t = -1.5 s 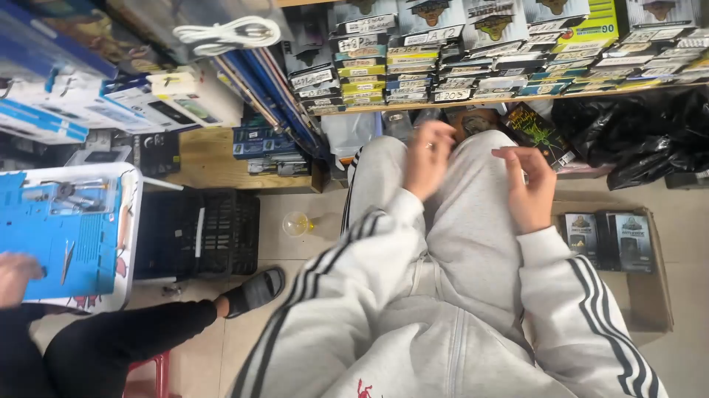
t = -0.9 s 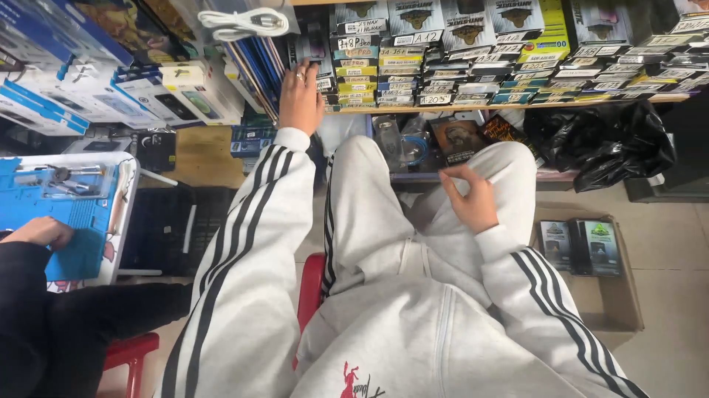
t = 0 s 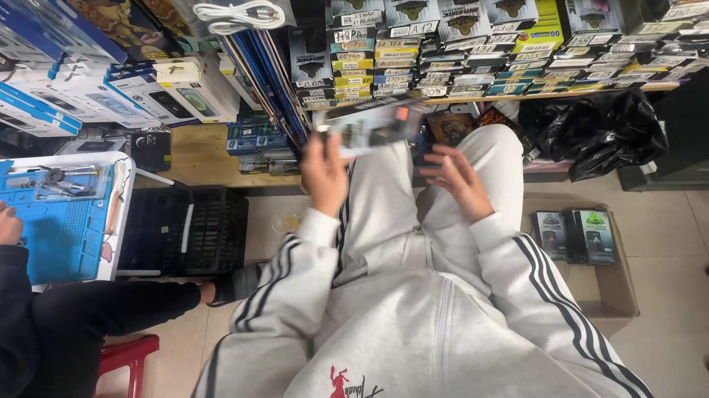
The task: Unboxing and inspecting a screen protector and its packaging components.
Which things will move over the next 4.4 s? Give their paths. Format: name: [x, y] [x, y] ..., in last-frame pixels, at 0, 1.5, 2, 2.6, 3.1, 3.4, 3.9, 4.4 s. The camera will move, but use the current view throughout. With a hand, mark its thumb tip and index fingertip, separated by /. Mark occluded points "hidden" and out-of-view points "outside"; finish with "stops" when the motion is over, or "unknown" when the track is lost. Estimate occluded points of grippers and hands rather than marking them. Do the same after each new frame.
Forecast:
black and silver screen protector box: [371, 125] [451, 157] [445, 159] [426, 165] [424, 166] [427, 162] [428, 161] [457, 159]
left hand: [328, 137]/[333, 138] [400, 164]/[415, 169] [393, 166]/[404, 164] [385, 164]/[415, 172] [382, 163]/[410, 172] [382, 162]/[409, 169] [388, 162]/[408, 166] [403, 168]/[398, 155]
right hand: [447, 158]/[435, 149] [490, 158]/[504, 145] [478, 161]/[493, 144] [436, 175]/[440, 157] [439, 171]/[444, 155] [438, 170]/[454, 149] [445, 166]/[467, 145] [485, 159]/[507, 151]

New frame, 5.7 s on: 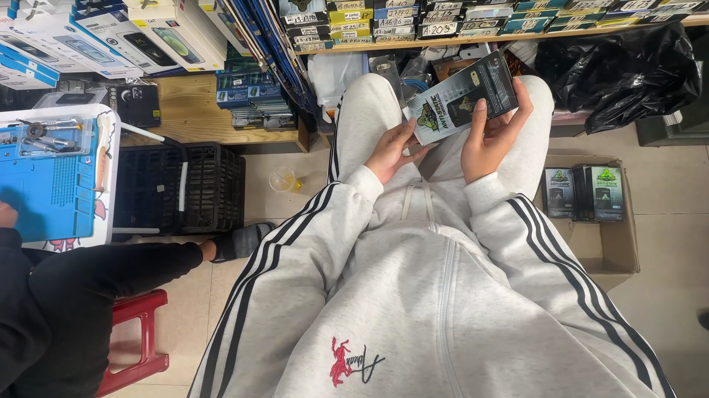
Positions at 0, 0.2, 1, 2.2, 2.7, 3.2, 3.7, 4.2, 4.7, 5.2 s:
black and silver screen protector box: [463, 98] [461, 99] [459, 100] [457, 103] [463, 103] [409, 131] [433, 120] [454, 114] [440, 126] [420, 111]
left hand: [417, 116]/[426, 127] [416, 116]/[427, 129] [412, 119]/[423, 128] [411, 121]/[417, 121] [435, 135]/[400, 93] [436, 146]/[405, 96] [448, 159]/[417, 93] [470, 160]/[436, 87] [468, 155]/[448, 106] [436, 123]/[397, 81]
right hand: [485, 101]/[519, 83] [485, 101]/[518, 82] [485, 100]/[516, 82] [477, 102]/[511, 80] [491, 104]/[500, 101] [436, 119]/[435, 111] [426, 126]/[444, 99] [474, 112]/[470, 115] [494, 90]/[450, 106] [469, 106]/[449, 103]

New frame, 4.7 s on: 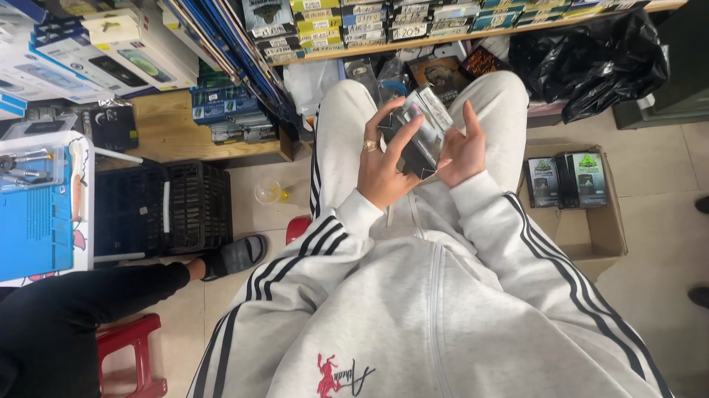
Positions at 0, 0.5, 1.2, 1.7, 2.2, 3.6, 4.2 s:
black and silver screen protector box: [417, 133] [396, 119] [386, 121] [374, 122] [378, 122] [350, 123] [362, 122]
left hand: [446, 160]/[420, 114] [412, 130]/[368, 91] [372, 116]/[334, 93] [351, 117]/[322, 95] [363, 124]/[325, 94] [316, 111]/[332, 107] [332, 104]/[341, 106]
right hand: [466, 93]/[426, 109] [445, 108]/[425, 107] [441, 126]/[452, 115] [429, 131]/[466, 112] [442, 105]/[457, 104] [409, 127]/[406, 114] [409, 132]/[402, 122]

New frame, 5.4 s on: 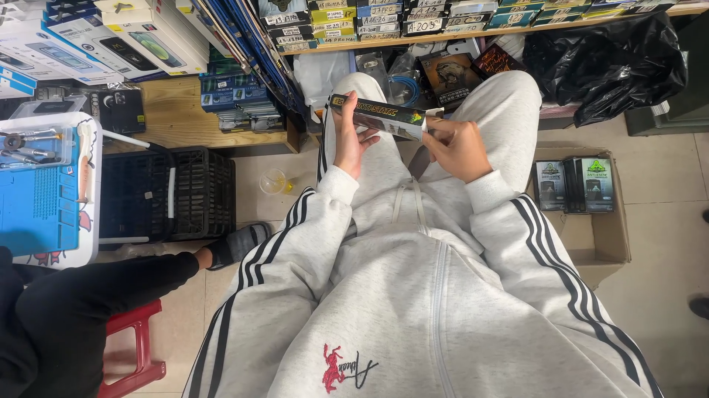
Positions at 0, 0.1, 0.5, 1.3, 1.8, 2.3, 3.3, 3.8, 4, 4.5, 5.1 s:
black and silver screen protector box: [379, 115] [379, 114] [383, 116] [347, 108] [345, 110] [351, 97] [417, 68] stops
stack of white paper sleeves: hidden hidden hidden [411, 119] [405, 121] [518, 74] [525, 80] [444, 119] [424, 163] [452, 139] [437, 130]
left hand: [354, 93]/[350, 96] [356, 94]/[351, 96] [362, 94]/[354, 95] [317, 83]/[308, 106] [315, 86]/[315, 100] [315, 86]/[315, 95] [404, 77]/[375, 64] [377, 91]/[413, 116] [410, 127]/[440, 166] [456, 172]/[440, 120] [443, 160]/[422, 111]
right hand: [418, 134]/[421, 125] [419, 134]/[422, 128] [425, 135]/[434, 147] [440, 133]/[432, 122] [424, 134]/[429, 125] [544, 89]/[541, 85] [553, 92]/[545, 94] [475, 107]/[471, 99] [442, 138]/[436, 135] [479, 91]/[451, 101] [441, 126]/[447, 106]

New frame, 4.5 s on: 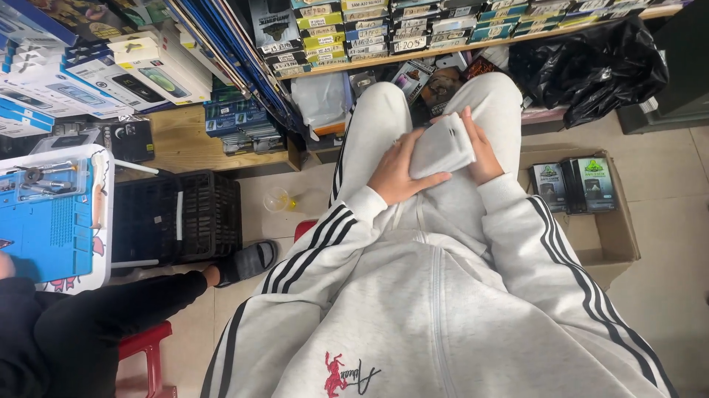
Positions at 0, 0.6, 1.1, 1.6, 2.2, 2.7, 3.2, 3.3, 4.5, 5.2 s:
stack of white paper sleeves: [442, 147] [427, 140] [413, 160] [413, 154] [418, 153] [421, 152] [420, 147] [422, 146] [429, 159] [432, 161]
left hand: [447, 178]/[429, 130] [434, 167]/[412, 123] [414, 141]/[432, 159] [421, 129]/[416, 143] [414, 133]/[407, 130] [421, 142]/[411, 132] [403, 131]/[390, 120] [400, 131]/[390, 118] [432, 162]/[431, 161] [431, 157]/[430, 164]
right hand: [462, 101]/[438, 112] [430, 136]/[435, 117] [421, 141]/[422, 121] [426, 138]/[436, 111] [442, 123]/[445, 109] [439, 124]/[447, 110] [451, 122]/[453, 113] [450, 121]/[452, 111] [463, 115]/[459, 124] [497, 102]/[495, 110]

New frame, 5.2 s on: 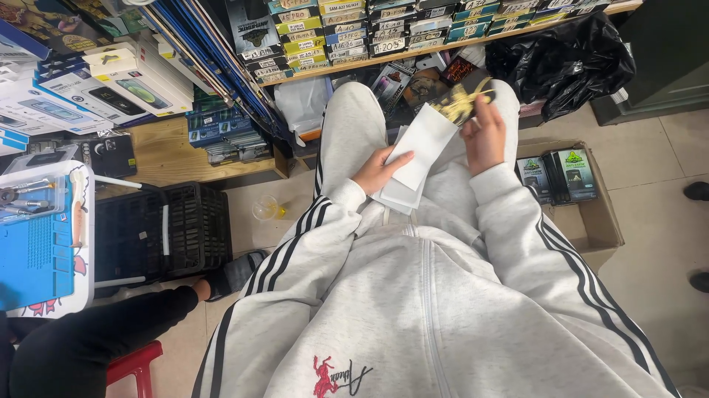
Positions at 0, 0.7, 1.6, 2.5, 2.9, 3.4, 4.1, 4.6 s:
stack of white paper sleeves: [417, 158] [409, 159] [395, 147] [400, 153] [400, 153] [404, 157] stops
black and gold screen protector: [461, 99] [431, 121] [405, 106] [413, 110] [414, 109] [422, 118] [424, 120] [425, 124]
left hand: [415, 154]/[415, 161] [415, 149]/[414, 163] [396, 132]/[401, 146] [403, 136]/[405, 149] [403, 136]/[405, 149] [407, 144]/[410, 154] stops
right hand: [476, 98]/[475, 106] [447, 108]/[443, 111] [401, 144]/[387, 125] [413, 130]/[400, 115] [422, 121]/[418, 147] [444, 104]/[447, 80] [416, 122]/[402, 133] [441, 107]/[440, 81]

